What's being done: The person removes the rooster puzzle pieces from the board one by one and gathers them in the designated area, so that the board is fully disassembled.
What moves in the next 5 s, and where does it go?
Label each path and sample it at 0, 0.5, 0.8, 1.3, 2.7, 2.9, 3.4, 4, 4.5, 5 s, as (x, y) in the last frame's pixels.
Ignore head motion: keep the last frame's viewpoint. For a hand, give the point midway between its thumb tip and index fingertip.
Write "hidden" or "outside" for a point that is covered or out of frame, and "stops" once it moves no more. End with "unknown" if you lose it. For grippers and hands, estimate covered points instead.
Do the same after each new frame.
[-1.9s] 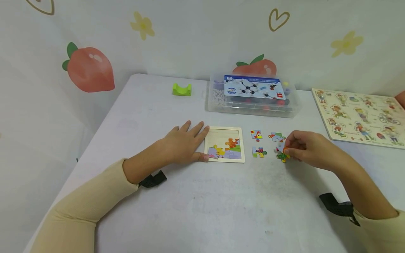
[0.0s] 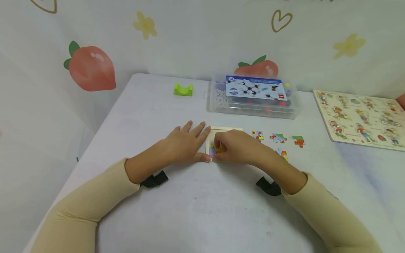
orange puzzle piece with green edge: (234, 144) (234, 144) (234, 144) (234, 144) (253, 138) (256, 140) (265, 141) (277, 147) (288, 151) (294, 152)
right hand: (214, 156) (225, 148) (234, 145) (237, 144) (257, 138) (260, 139) (270, 141) (282, 146) (292, 151) (297, 151)

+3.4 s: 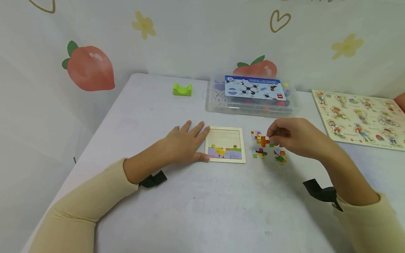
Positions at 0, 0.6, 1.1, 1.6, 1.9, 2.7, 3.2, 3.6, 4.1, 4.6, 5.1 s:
orange puzzle piece with green edge: (264, 141) (275, 147) (287, 151) (292, 152) (296, 151) (297, 148) (295, 151) (296, 154) (304, 159) stops
right hand: (269, 141) (281, 146) (291, 150) (295, 151) (299, 149) (300, 147) (298, 154) (300, 158) (306, 162) (273, 158) (221, 156)

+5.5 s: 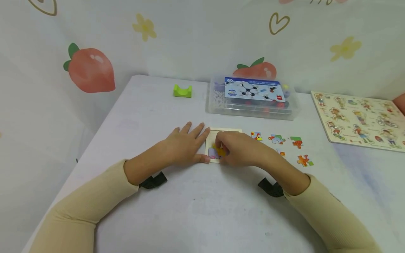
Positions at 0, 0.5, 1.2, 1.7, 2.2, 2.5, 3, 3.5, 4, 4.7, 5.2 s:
lavender corner puzzle piece with pink marks: (213, 153) (213, 152) (215, 153) (225, 153) (241, 154) (250, 157) (258, 164) (258, 169) stops
right hand: (218, 157) (217, 153) (216, 154) (228, 154) (245, 154) (254, 158) (262, 164) (260, 170) (257, 173) (257, 177) (253, 173)

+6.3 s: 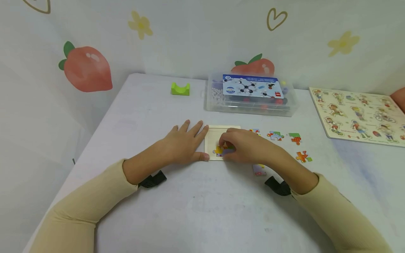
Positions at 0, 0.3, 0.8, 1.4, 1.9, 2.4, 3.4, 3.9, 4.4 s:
yellow and lavender puzzle piece: (220, 151) (220, 151) (222, 151) (223, 151) (224, 150) (225, 151) (232, 153) (236, 155) (238, 155)
right hand: (221, 154) (222, 155) (225, 154) (227, 151) (228, 151) (230, 151) (237, 153) (242, 154) (245, 155)

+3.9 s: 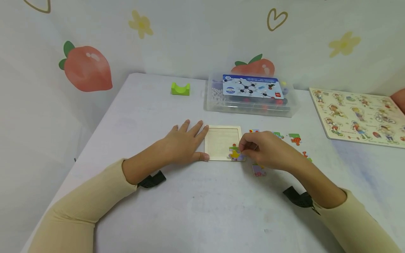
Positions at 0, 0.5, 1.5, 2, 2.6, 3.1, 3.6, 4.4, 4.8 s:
yellow and lavender puzzle piece: (235, 155) (238, 155) (253, 157) (267, 158) (283, 170) stops
right hand: (242, 155) (244, 155) (259, 158) (274, 158) (288, 168) (287, 169) (282, 165) (242, 154) (237, 154)

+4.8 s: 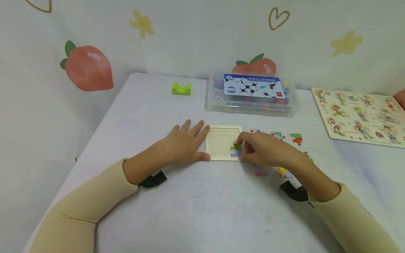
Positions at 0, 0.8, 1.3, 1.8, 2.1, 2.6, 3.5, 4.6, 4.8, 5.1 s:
lavender and green corner puzzle piece: (236, 151) (237, 150) (236, 152) (237, 152) (240, 153) (253, 153) (288, 161) (309, 172) stops
right hand: (238, 154) (237, 153) (238, 150) (238, 152) (241, 153) (254, 154) (287, 159) (307, 166) stops

